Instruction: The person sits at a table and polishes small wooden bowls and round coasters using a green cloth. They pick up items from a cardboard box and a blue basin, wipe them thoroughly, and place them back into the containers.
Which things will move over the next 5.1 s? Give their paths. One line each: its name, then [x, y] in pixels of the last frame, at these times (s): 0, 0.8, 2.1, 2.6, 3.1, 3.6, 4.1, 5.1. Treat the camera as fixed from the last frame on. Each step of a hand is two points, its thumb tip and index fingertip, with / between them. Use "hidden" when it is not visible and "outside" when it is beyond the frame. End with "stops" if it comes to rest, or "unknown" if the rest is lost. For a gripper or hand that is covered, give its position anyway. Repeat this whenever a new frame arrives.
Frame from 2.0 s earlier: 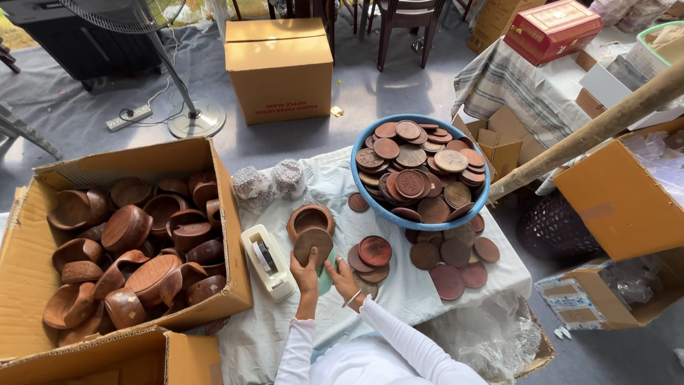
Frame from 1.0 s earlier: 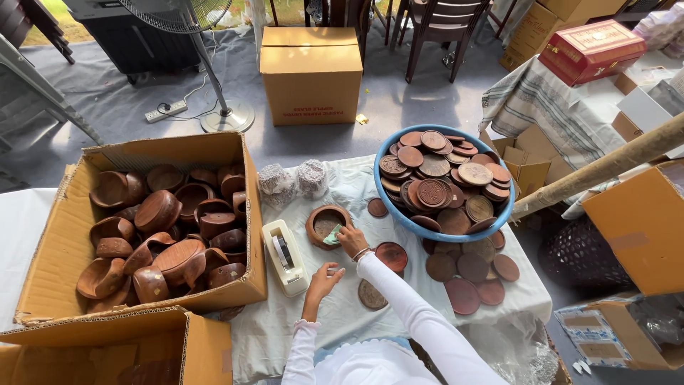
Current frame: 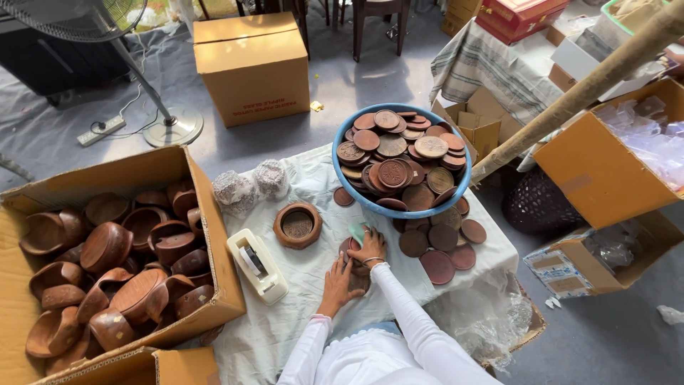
green cloth: [357, 232] [288, 243] [276, 268] [294, 278] [296, 268] [302, 243] [290, 237] [288, 254]
reddish round wooden coaster: [349, 250] [281, 260] [288, 259] [285, 263] [282, 258] [284, 256] [289, 268] [302, 279]
left hand: [362, 298]/[349, 257] [259, 255]/[287, 235] [265, 257]/[287, 241] [267, 258]/[285, 243] [269, 253]/[286, 235] [269, 251]/[286, 233] [281, 253]/[302, 239] [285, 256]/[299, 251]
right hand: [346, 253]/[365, 223] [294, 255]/[290, 238] [287, 284]/[279, 269] [299, 278]/[289, 271] [303, 274]/[293, 261] [303, 260]/[300, 240] [292, 258]/[286, 236] [294, 263]/[285, 254]

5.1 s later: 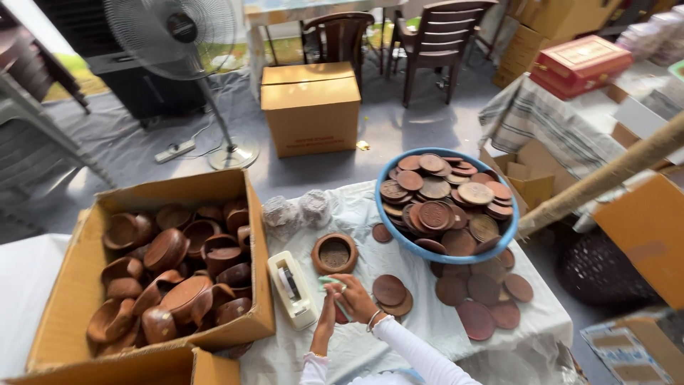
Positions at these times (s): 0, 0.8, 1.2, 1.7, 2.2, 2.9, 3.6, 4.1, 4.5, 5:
green cloth: [329, 283] [339, 288] [364, 318] [353, 296] [362, 290] [356, 319] [341, 290] [359, 302] [331, 287] [361, 291]
reddish round wooden coaster: [341, 310] [347, 311] [349, 308] [353, 313] [350, 308] [342, 302] [341, 307] [343, 293] [334, 304] [346, 291]
left hand: [324, 286]/[337, 282] [352, 312]/[345, 306] [353, 308]/[348, 297] [360, 317]/[353, 312] [350, 311]/[344, 307] [349, 307]/[344, 297] [345, 307]/[337, 306] [346, 298]/[338, 290] [337, 308]/[335, 305] [345, 297]/[340, 294]
right hand: [335, 293]/[326, 283] [343, 296]/[338, 286] [365, 292]/[362, 292] [358, 307]/[353, 297] [364, 296]/[360, 289] [360, 295]/[352, 292] [344, 304]/[337, 293] [359, 285]/[356, 278] [342, 299]/[332, 290] [360, 279]/[357, 272]

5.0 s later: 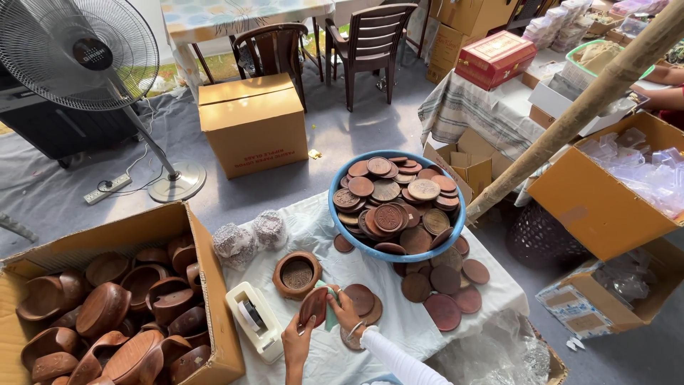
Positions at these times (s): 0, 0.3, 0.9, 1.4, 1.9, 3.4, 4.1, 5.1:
green cloth: [328, 305] [297, 310] [326, 313] [305, 306] [318, 296] [305, 287] [294, 295] [296, 283]
reddish round wooden coaster: [313, 308] [303, 322] [312, 312] [307, 323] [310, 315] [301, 309] [302, 309] [308, 302]
left hand: [313, 314]/[308, 312] [313, 320]/[306, 318] [314, 309]/[309, 303] [311, 325]/[306, 323] [311, 317]/[303, 312] [308, 314]/[300, 306] [305, 311]/[302, 305] [303, 296]/[296, 292]
right hand: [326, 293]/[322, 286] [308, 321]/[297, 313] [324, 298]/[318, 293] [309, 323]/[303, 312] [319, 299]/[315, 293] [309, 296]/[304, 284] [300, 302]/[293, 294] [307, 281]/[298, 273]

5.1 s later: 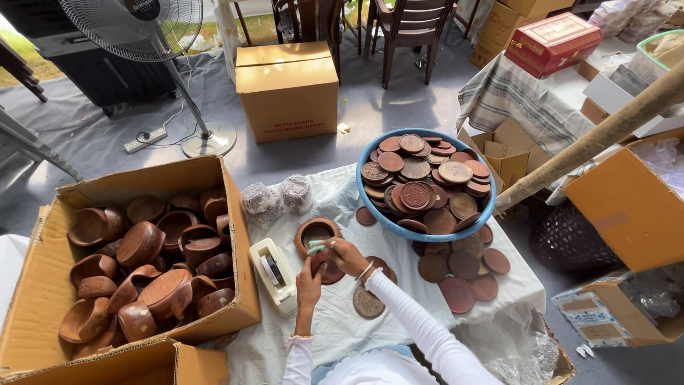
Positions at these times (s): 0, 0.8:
green cloth: [317, 247] [330, 277]
right hand: [329, 246]/[321, 238] [337, 257]/[335, 248]

